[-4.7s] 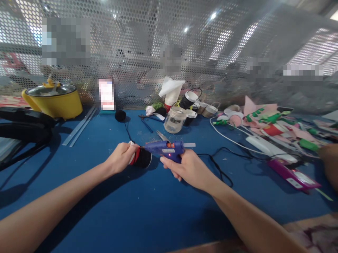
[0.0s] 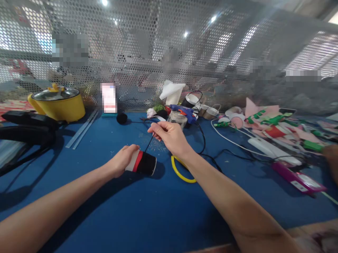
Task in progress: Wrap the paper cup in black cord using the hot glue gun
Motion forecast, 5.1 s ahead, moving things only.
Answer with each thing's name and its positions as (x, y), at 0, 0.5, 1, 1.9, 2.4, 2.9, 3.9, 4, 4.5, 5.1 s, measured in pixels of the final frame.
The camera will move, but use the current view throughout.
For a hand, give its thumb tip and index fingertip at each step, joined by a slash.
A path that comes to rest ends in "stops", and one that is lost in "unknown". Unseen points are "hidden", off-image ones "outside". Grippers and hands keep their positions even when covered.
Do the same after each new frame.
paper cup with red band and black cord wrapping: (142, 162) (149, 166) (151, 165) (151, 164) (151, 164) (140, 151) (141, 154) (141, 154) (137, 147) (144, 156)
left hand: (139, 146)/(137, 154) (144, 150)/(140, 162) (145, 150)/(140, 165) (144, 154)/(135, 169) (142, 150)/(138, 166) (133, 138)/(131, 143) (135, 142)/(137, 146) (134, 141)/(137, 146) (128, 135)/(129, 141) (139, 137)/(142, 149)
right hand: (152, 124)/(149, 133) (152, 124)/(150, 133) (149, 127)/(148, 136) (142, 139)/(143, 148) (141, 145)/(145, 154) (148, 136)/(145, 132) (149, 158)/(147, 160) (151, 158)/(148, 161) (155, 150)/(157, 153) (153, 159)/(150, 146)

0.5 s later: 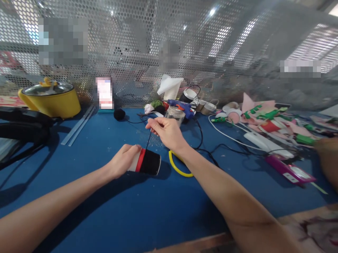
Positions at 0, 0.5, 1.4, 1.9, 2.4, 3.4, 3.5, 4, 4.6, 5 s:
paper cup with red band and black cord wrapping: (146, 162) (148, 160) (147, 159) (147, 159) (137, 147) (137, 150) (138, 150) (134, 143) (141, 152) (147, 160)
left hand: (140, 146)/(136, 158) (142, 145)/(136, 161) (140, 149)/(131, 165) (138, 145)/(134, 161) (129, 134)/(127, 138) (131, 138)/(134, 142) (131, 137)/(133, 142) (124, 131)/(125, 137) (136, 133)/(139, 145) (144, 143)/(144, 159)
right hand: (149, 119)/(147, 129) (145, 123)/(144, 132) (139, 135)/(140, 144) (137, 141)/(142, 150) (144, 132)/(142, 127) (146, 153)/(143, 156) (147, 154)/(145, 157) (152, 146)/(153, 149) (150, 155)/(147, 142) (153, 147)/(140, 145)

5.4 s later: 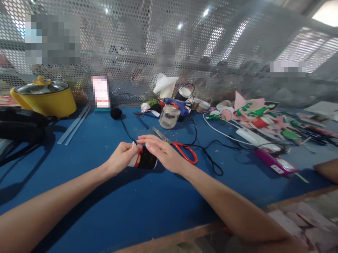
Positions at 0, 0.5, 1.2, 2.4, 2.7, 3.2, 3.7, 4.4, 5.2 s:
paper cup with red band and black cord wrapping: (144, 158) (142, 158) (140, 154) (139, 152) (139, 152) (136, 152) (136, 154) stops
blue hot glue gun: (177, 105) (177, 105) (177, 105) (177, 102) (187, 94) (171, 135) (163, 147) (161, 152) (160, 154)
left hand: (144, 146)/(137, 158) (142, 144)/(139, 156) (139, 140)/(139, 153) (138, 143)/(129, 155) (138, 142)/(129, 154) (136, 140)/(133, 150) stops
right hand: (147, 146)/(138, 144) (147, 152)/(148, 154) (152, 146)/(155, 148) (177, 108)/(179, 109) (181, 111)/(179, 106) (166, 146)/(166, 148) (159, 156)/(168, 164) (158, 159)/(165, 166) (159, 159)/(162, 165)

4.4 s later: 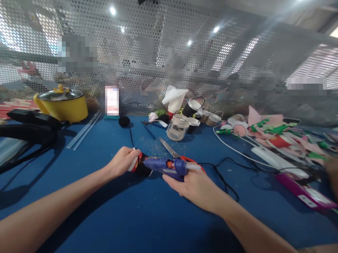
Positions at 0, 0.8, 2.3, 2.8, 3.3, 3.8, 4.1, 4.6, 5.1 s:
blue hot glue gun: (168, 167) (167, 169) (172, 158) (172, 156) (174, 156) (174, 158) (174, 160) (173, 166) (170, 170)
left hand: (142, 151)/(138, 162) (142, 151)/(139, 164) (143, 153)/(134, 167) (144, 154)/(134, 168) (144, 154)/(134, 168) (143, 153)/(134, 167) (143, 153)/(135, 166) stops
right hand: (166, 174)/(173, 184) (167, 175)/(170, 181) (168, 166)/(173, 178) (168, 166)/(175, 175) (168, 166)/(175, 176) (169, 168)/(176, 178) (169, 170)/(177, 181) (170, 174)/(179, 184) (170, 177)/(173, 183)

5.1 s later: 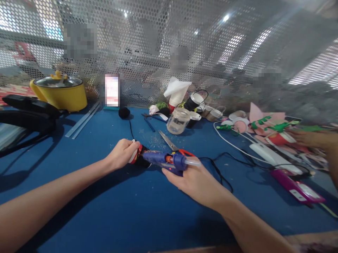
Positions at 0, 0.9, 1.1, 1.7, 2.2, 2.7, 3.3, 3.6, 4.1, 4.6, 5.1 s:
paper cup with red band and black cord wrapping: (140, 155) (140, 156) (140, 155) (143, 156) (143, 156) (144, 156) (144, 157) (143, 156) (143, 157) (148, 163) (145, 161)
blue hot glue gun: (168, 160) (169, 160) (167, 163) (172, 152) (171, 147) (171, 145) (178, 132) (197, 108) (190, 111) stops
left hand: (141, 142)/(134, 155) (141, 142)/(134, 155) (142, 143)/(133, 156) (142, 144)/(134, 157) (142, 144)/(133, 157) (142, 144)/(133, 157) (143, 145)/(132, 157) (143, 145)/(131, 158) (143, 145)/(131, 159) (150, 165)/(142, 175) (145, 143)/(139, 156)
right hand: (167, 167)/(170, 173) (166, 167)/(171, 174) (166, 170)/(169, 176) (167, 160)/(175, 171) (167, 157)/(175, 168) (165, 155)/(168, 163) (174, 138)/(176, 142) (193, 110)/(190, 116) (197, 102)/(199, 114) (141, 138)/(134, 146) (159, 130)/(157, 134)

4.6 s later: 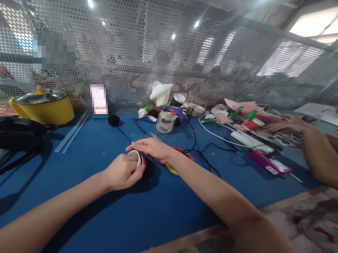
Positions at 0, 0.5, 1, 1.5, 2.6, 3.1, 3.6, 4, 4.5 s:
paper cup with red band and black cord wrapping: (142, 165) (139, 164) (143, 165) (144, 165) (145, 166) (136, 151) (139, 162) stops
left hand: (143, 166)/(137, 178) (137, 147)/(133, 160) (140, 151)/(130, 167) (138, 155)/(126, 170) (137, 152)/(129, 170) (130, 139)/(133, 154) (140, 149)/(135, 163) (141, 150)/(132, 164) (137, 149)/(137, 161)
right hand: (132, 143)/(127, 151) (147, 133)/(146, 137) (144, 135)/(144, 141) (140, 141)/(142, 148) (138, 144)/(141, 155) (140, 153)/(138, 145) (145, 137)/(131, 148) (150, 134)/(135, 138) (176, 105)/(164, 113)

